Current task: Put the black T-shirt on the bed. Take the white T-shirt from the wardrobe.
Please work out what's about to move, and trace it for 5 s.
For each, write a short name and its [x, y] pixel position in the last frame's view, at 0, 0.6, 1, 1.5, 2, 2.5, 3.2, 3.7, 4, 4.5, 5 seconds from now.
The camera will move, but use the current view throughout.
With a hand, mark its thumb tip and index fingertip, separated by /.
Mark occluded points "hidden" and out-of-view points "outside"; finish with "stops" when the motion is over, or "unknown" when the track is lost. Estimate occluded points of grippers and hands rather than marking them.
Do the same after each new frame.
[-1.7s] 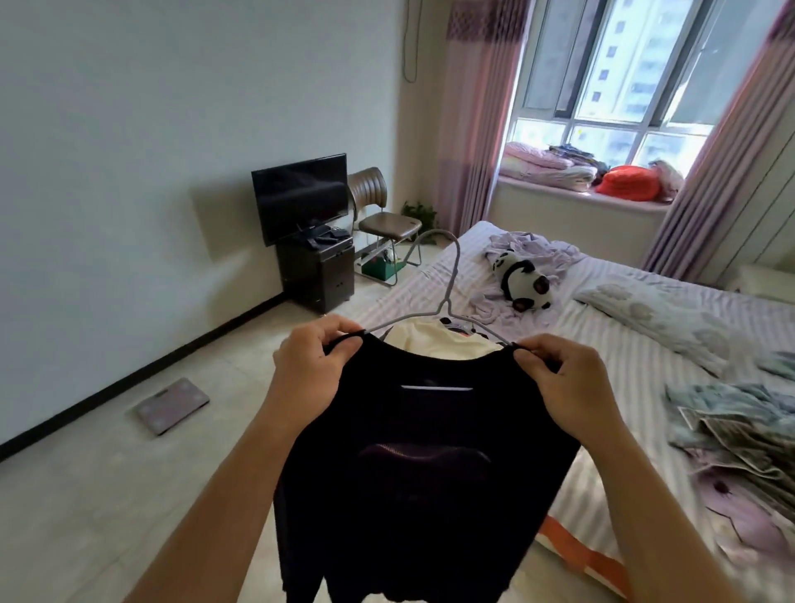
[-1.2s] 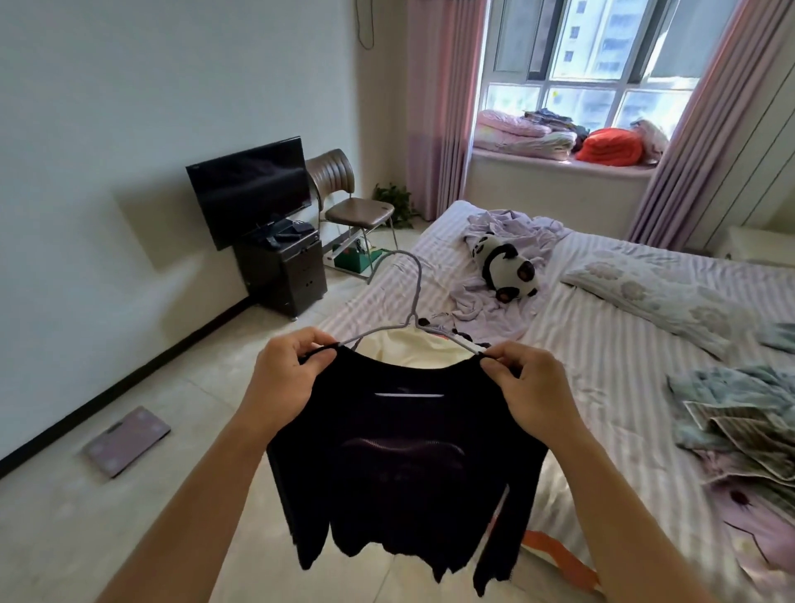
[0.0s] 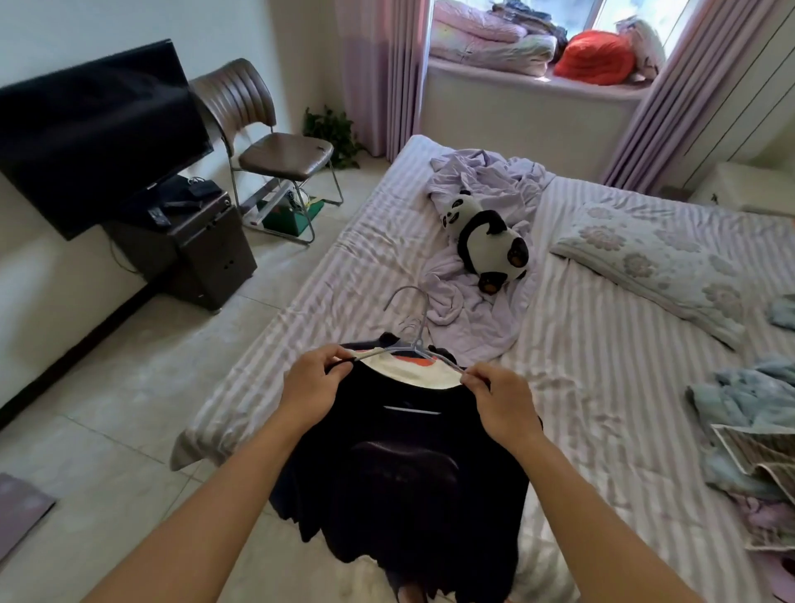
black T-shirt on a hanger: [404, 479] [410, 406] [403, 420] [403, 424] [381, 430] [381, 430] [381, 430] [381, 430] hidden hidden hidden
left hand: [351, 362]/[358, 360] [389, 341]/[379, 319] [385, 369]/[380, 334] [388, 370]/[384, 338] [388, 349]/[378, 321] [315, 372]/[298, 336] outside unknown
right hand: [465, 376]/[460, 385] [448, 335]/[444, 341] [441, 354]/[438, 360] [422, 371]/[439, 352] [405, 344]/[416, 329] [353, 357]/[364, 340] [192, 517]/[163, 422] unknown

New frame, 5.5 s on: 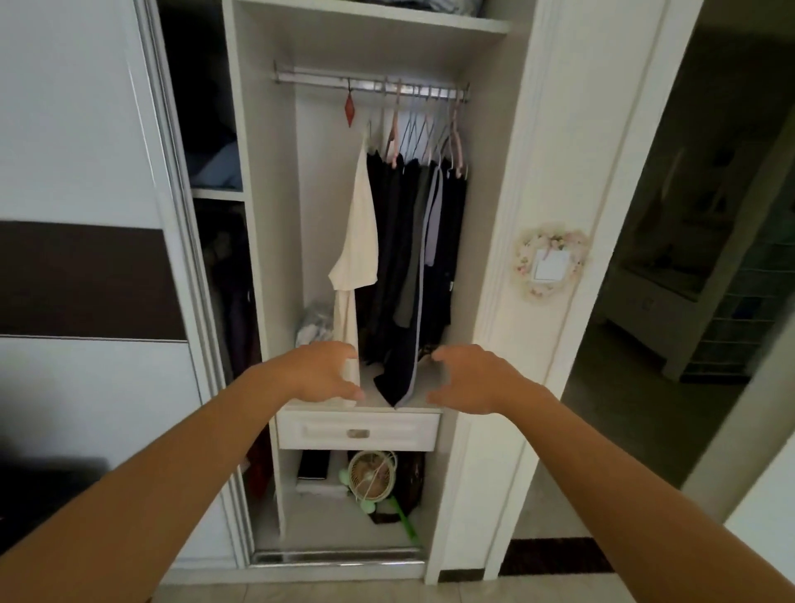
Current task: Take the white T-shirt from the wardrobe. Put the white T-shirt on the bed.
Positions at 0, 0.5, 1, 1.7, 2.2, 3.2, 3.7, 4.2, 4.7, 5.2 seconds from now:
white T-shirt on a hanger: [355, 267] [355, 267] [355, 267] [355, 267] [368, 243] [382, 238] [409, 251] [427, 295] [476, 360] [598, 530]
left hand: [367, 394]/[358, 349] [302, 292]/[305, 272] [310, 231]/[309, 207] [329, 170]/[323, 151] [327, 168]/[320, 152] [338, 157]/[331, 144] [363, 143]/[351, 120] [378, 160]/[379, 150] [438, 178]/[431, 183] [591, 257]/[586, 265]
right hand: [424, 395]/[434, 361] [339, 297]/[354, 274] [328, 230]/[345, 206] [344, 137]/[355, 130] [361, 132]/[365, 120] [384, 115]/[389, 128] [427, 124]/[431, 135] [440, 152]/[436, 162] [528, 193]/[520, 204] outside

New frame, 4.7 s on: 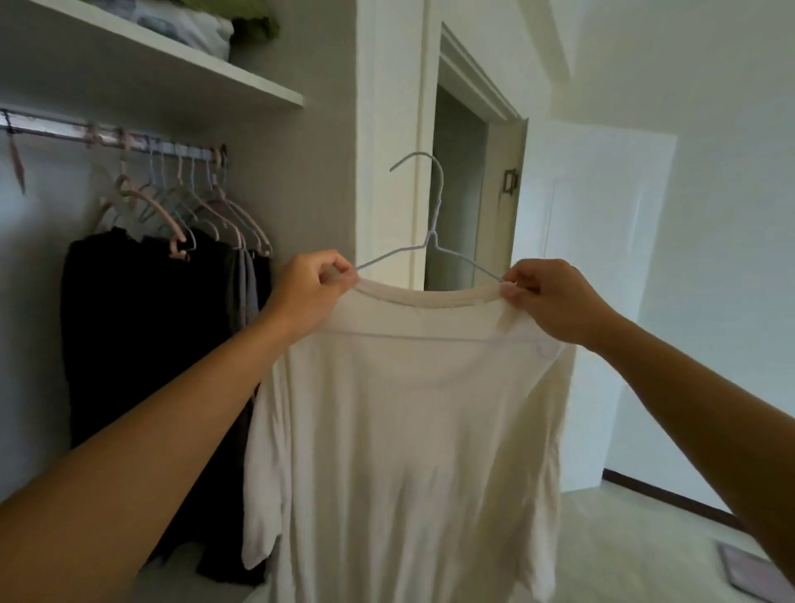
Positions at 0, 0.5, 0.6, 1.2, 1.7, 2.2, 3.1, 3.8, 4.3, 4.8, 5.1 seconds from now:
white T-shirt on a hanger: [410, 454] [615, 530] [676, 562] outside outside outside hidden hidden hidden outside outside
left hand: [355, 275]/[351, 283] [610, 331]/[610, 339] [670, 350]/[672, 359] outside outside outside outside unknown
right hand: [500, 283]/[499, 294] outside outside outside outside unknown

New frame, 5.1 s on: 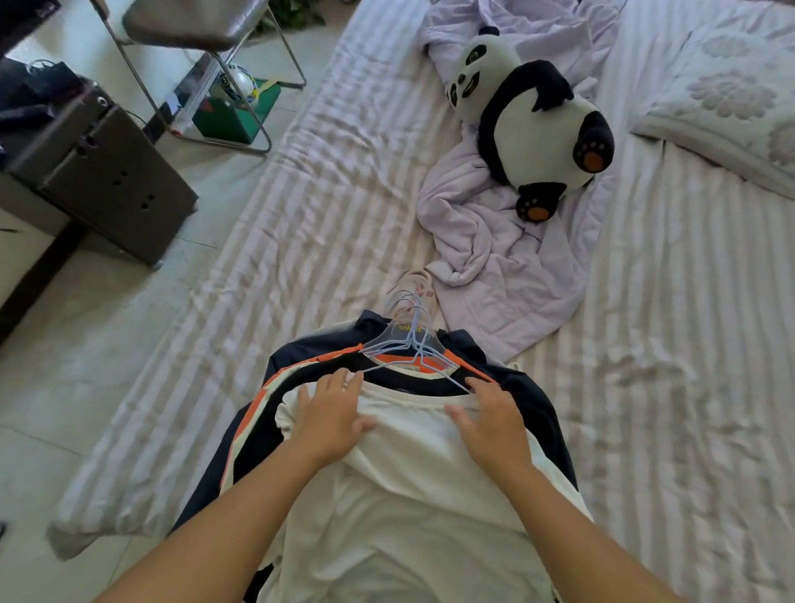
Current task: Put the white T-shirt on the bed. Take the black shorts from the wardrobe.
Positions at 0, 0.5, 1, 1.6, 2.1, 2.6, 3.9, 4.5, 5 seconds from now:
white T-shirt on a hanger: [410, 504] [400, 496] [376, 516] [376, 516] [376, 516] [376, 516] hidden hidden hidden
left hand: [374, 413]/[358, 364] [358, 402]/[345, 357] [367, 408]/[354, 349] [195, 569]/[176, 449] unknown
right hand: [447, 408]/[465, 383] [426, 412]/[457, 365] [409, 413]/[434, 359] [289, 552]/[286, 394] unknown

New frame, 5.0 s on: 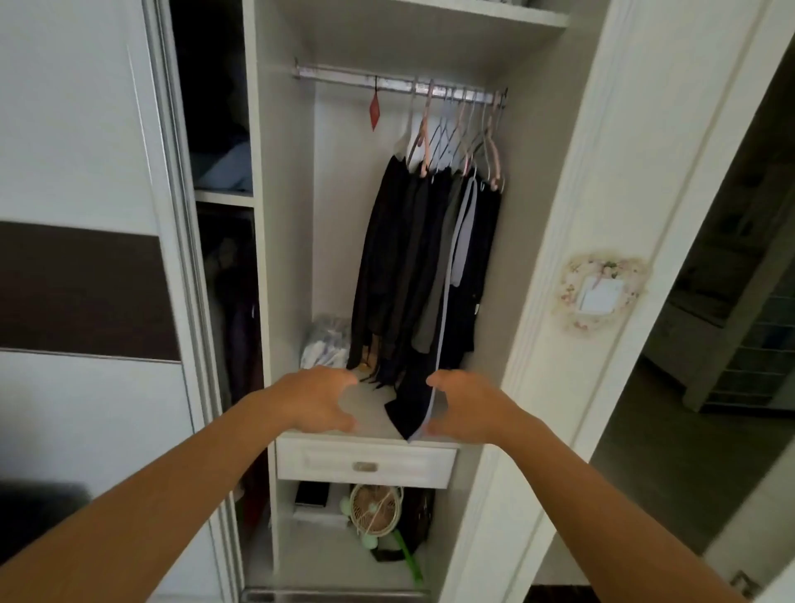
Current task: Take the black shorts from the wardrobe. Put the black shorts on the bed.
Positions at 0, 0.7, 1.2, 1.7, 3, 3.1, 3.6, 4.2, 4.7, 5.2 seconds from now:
black shorts on a hanger: [376, 261] [376, 261] [376, 261] [380, 248] [386, 235] [386, 235] [388, 255] [397, 318] [471, 400] outside
left hand: [364, 425]/[359, 370] [349, 298]/[352, 276] [365, 221]/[359, 201] [374, 167]/[370, 152] [371, 152]/[365, 137] [370, 151]/[364, 137] [374, 150]/[368, 136] [389, 197]/[392, 185] [473, 249]/[467, 244] [696, 391]/[709, 380]
right hand: [421, 426]/[427, 375] [377, 299]/[388, 267] [384, 200]/[397, 182] [390, 142]/[400, 142] [419, 120]/[417, 125] [422, 122]/[420, 131] [421, 138]/[418, 150] [429, 191]/[422, 200] [535, 261]/[528, 271] outside

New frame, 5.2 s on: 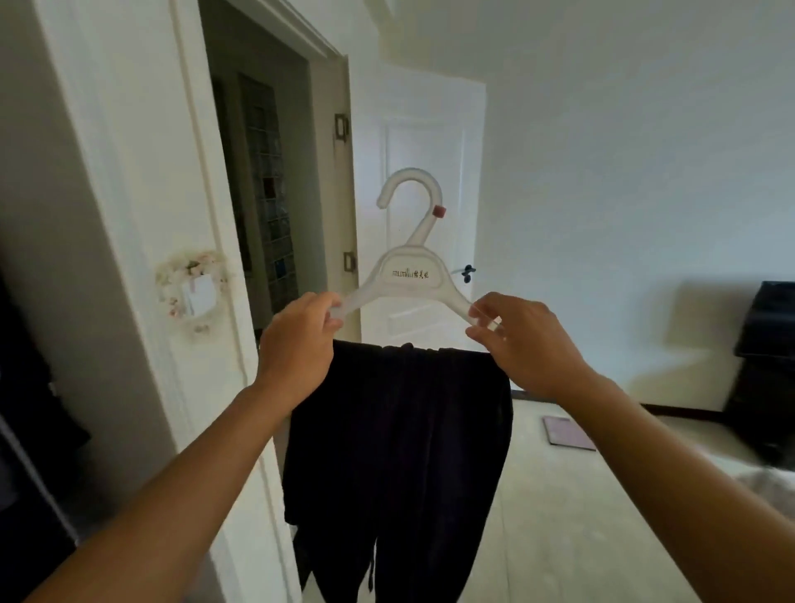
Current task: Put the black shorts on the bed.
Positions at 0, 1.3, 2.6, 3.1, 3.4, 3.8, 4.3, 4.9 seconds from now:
black shorts on a hanger: [397, 466] [779, 552] outside outside outside outside outside outside
left hand: [341, 312]/[340, 303] [767, 422]/[780, 406] outside outside outside outside outside outside
right hand: [468, 326]/[471, 318] outside outside outside outside outside outside outside

